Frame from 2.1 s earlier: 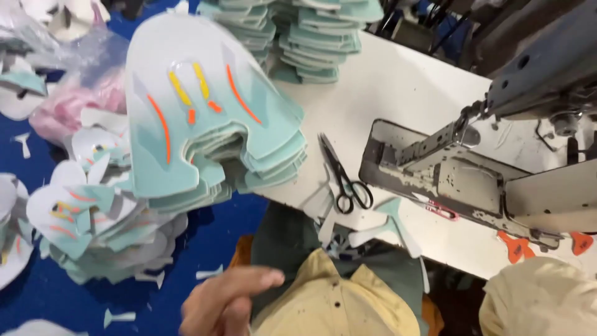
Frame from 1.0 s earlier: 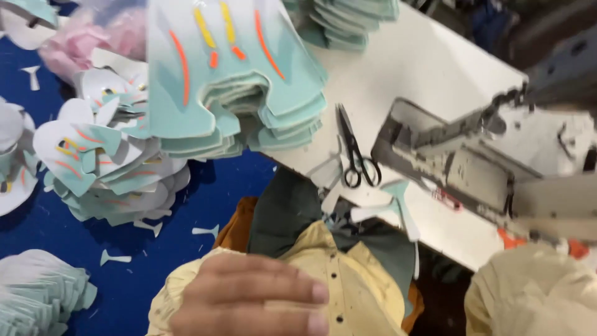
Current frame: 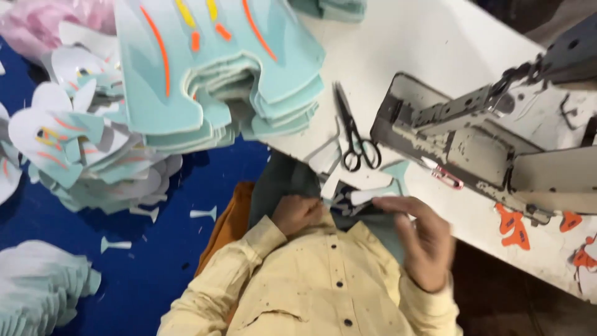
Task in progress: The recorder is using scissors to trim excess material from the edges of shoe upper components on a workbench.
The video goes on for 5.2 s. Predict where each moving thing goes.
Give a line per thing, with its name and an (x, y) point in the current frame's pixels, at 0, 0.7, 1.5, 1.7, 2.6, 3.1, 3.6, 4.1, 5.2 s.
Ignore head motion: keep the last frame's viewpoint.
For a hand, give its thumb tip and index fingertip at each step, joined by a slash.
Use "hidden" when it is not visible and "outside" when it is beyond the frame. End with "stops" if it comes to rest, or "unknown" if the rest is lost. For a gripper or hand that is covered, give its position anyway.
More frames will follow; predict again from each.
black scissors: (352, 131) (357, 133) (367, 198) (364, 221) (362, 180) (374, 192) (378, 189) (373, 187) (368, 188)
white and mint shoe upper: (207, 33) (189, 25) (312, 96) (315, 97) (330, 118) (360, 134) (368, 135) (369, 140) (366, 156)
left hand: (323, 204)/(317, 205) (170, 75)/(97, 67) (308, 153)/(304, 133) (316, 151)/(311, 132) (322, 166)/(322, 153) (326, 163)/(327, 155) (332, 159)/(334, 142) (333, 161)/(334, 140) (337, 155)/(333, 122)
right hand: (390, 201)/(379, 190) (364, 163)/(369, 160) (360, 236)/(348, 223) (353, 237)/(342, 211) (346, 216)/(344, 201) (359, 216)/(355, 206) (366, 219)/(362, 218) (362, 219)/(363, 221) (353, 217)/(350, 219)

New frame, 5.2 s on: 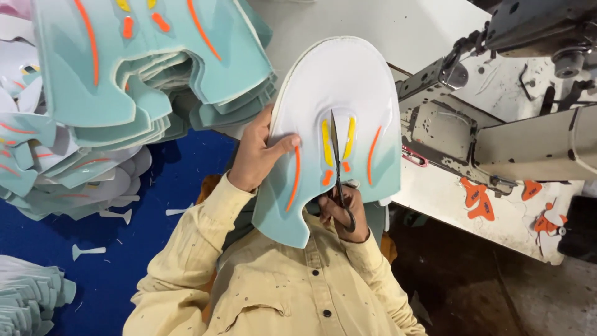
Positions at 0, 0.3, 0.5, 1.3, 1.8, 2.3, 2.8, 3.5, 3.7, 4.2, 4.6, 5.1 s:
black scissors: (338, 171) (336, 168) (335, 169) (311, 124) (312, 126) (305, 137) (312, 134) (322, 142) (321, 140) (330, 153) (333, 149) (335, 145)
white and mint shoe upper: (334, 138) (330, 144) (321, 142) (311, 138) (320, 131) (324, 131) (326, 118) (312, 136) (311, 136) (324, 168) (325, 171) (312, 178)
left hand: (300, 139)/(294, 104) (297, 149)/(294, 120) (293, 125)/(286, 106) (264, 139)/(262, 118) (251, 140)/(247, 115) (260, 145)/(255, 117) (275, 149)/(273, 121) (284, 151)/(281, 132) (284, 154)/(286, 142) (295, 169)/(298, 155) (294, 171)/(298, 158) (281, 167)/(292, 145)
right hand: (326, 202)/(324, 204) (326, 201)/(323, 200) (324, 202)/(321, 195) (316, 191)/(314, 167) (331, 195)/(326, 176) (337, 202)/(328, 185) (323, 201)/(311, 183) (324, 190)/(318, 173) (325, 190)/(320, 174) (342, 199)/(339, 186) (345, 200)/(343, 188) (342, 189)/(341, 178)

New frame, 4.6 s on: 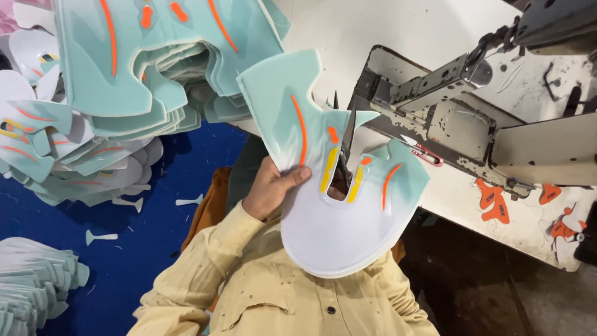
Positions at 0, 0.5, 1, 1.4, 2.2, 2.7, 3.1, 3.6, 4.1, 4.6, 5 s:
black scissors: (345, 149) (348, 146) (353, 147) (352, 146) (343, 159) (331, 153) (361, 160) (353, 150) (359, 144) (353, 152) (353, 149)
white and mint shoe upper: (338, 173) (325, 179) (98, 85) outside hidden hidden hidden hidden hidden hidden hidden
white and mint shoe upper: (160, 22) (160, 22) (160, 22) (160, 22) (163, 13) (279, 78) (280, 82) (279, 84) (286, 77) (284, 93) (287, 86)
left hand: (307, 171)/(311, 158) (294, 166)/(306, 145) (20, 106)/outside (52, 66)/outside (119, 59)/(49, 38) (268, 143)/(266, 125) (271, 131)/(268, 119) (316, 251)/(325, 230) unknown
right hand: (355, 202)/(353, 190) (353, 191)/(352, 179) (341, 177)/(340, 179) (341, 178)/(341, 182) (333, 187)/(334, 192) (329, 203)/(324, 200) (343, 199)/(328, 186) (323, 178)/(323, 177) (329, 175)/(326, 171) (323, 184)/(324, 185) (321, 183)/(323, 185)

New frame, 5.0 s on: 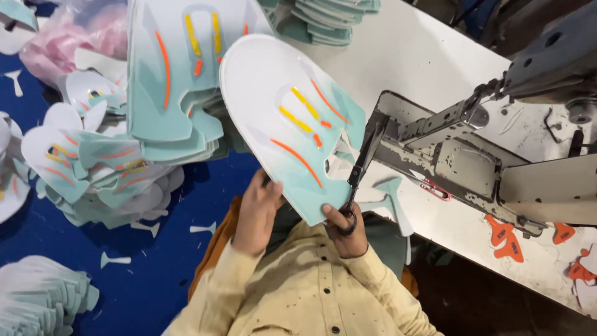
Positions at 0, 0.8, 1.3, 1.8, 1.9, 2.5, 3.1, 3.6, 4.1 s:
black scissors: (358, 175) (335, 177) (338, 173) (340, 188) (347, 191) (346, 191) (341, 188) (344, 197) (344, 188)
white and mint shoe upper: (298, 117) (294, 110) (307, 124) (315, 128) (325, 139) (337, 142) (330, 148) (336, 158) (337, 166)
left hand: (282, 184)/(272, 160) (287, 160)/(285, 144) (294, 168)/(294, 153) (293, 162)/(295, 152) (301, 165)/(303, 158) (302, 160)/(303, 150) (301, 167)/(305, 155) (311, 153)/(304, 120) (312, 166)/(308, 137)
right hand: (328, 205)/(329, 208) (328, 237)/(323, 216) (328, 224)/(324, 208) (340, 228)/(335, 210) (337, 216)/(331, 197) (339, 222)/(342, 221) (334, 219)/(340, 224) (336, 220)/(331, 221) (334, 220)/(332, 218)

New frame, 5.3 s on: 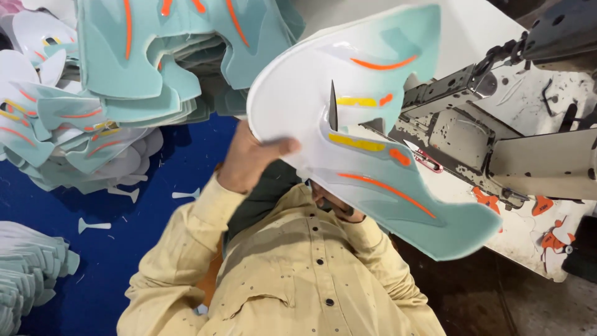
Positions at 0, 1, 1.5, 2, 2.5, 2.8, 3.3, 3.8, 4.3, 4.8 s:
black scissors: (333, 114) (329, 120) (331, 118) (336, 134) (344, 146) (347, 146) (348, 149) (342, 148) (332, 159) (336, 158)
white and mint shoe upper: (354, 123) (344, 102) (333, 106) (331, 130) (337, 160) (335, 164) (327, 169) (5, 46) hidden hidden
white and mint shoe upper: (179, 17) (179, 17) (179, 17) (179, 17) (179, 17) (179, 17) (179, 17) (179, 17) (179, 17) (299, 77)
left hand: (296, 141)/(293, 113) (299, 149)/(298, 115) (298, 132)/(298, 116) (306, 144)/(307, 124) (308, 158)/(312, 144) (304, 156)/(307, 138) (301, 157)/(306, 130) outside (140, 63)/(52, 38) (265, 136)/(261, 115)
right hand: (323, 187)/(316, 181) (331, 185)/(323, 182) (354, 183)/(342, 177) (358, 179)/(337, 169) (363, 184)/(338, 171) (362, 176)/(343, 159) (347, 176)/(346, 157) (331, 177)/(332, 183) (325, 183)/(325, 192) (327, 189)/(322, 187)

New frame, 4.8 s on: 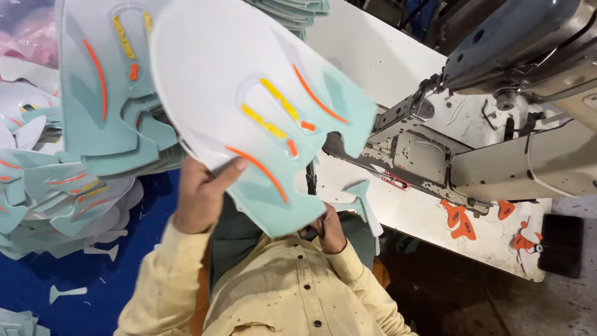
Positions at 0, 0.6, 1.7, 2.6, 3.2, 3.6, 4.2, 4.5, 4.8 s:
black scissors: (312, 182) (315, 174) (323, 185) (320, 188) (324, 195) (319, 185) (315, 141) (317, 137) (312, 139)
white and mint shoe upper: (266, 112) (270, 114) (305, 131) (311, 149) (313, 159) (310, 166) (318, 157) (321, 154) (324, 143)
left hand: (239, 164)/(234, 146) (257, 157)/(256, 143) (267, 155)/(259, 126) (275, 164)/(280, 140) (288, 152)/(281, 126) (283, 161)/(277, 130) (273, 160)/(269, 137) (270, 155)/(266, 131) (262, 150)/(254, 116)
right hand: (307, 211)/(302, 210) (311, 232)/(305, 214) (322, 216)/(318, 215) (314, 216)/(317, 220) (314, 216)/(310, 210) (310, 215)/(308, 209) (315, 202)/(307, 190) (317, 200)/(303, 197) (310, 201)/(303, 202)

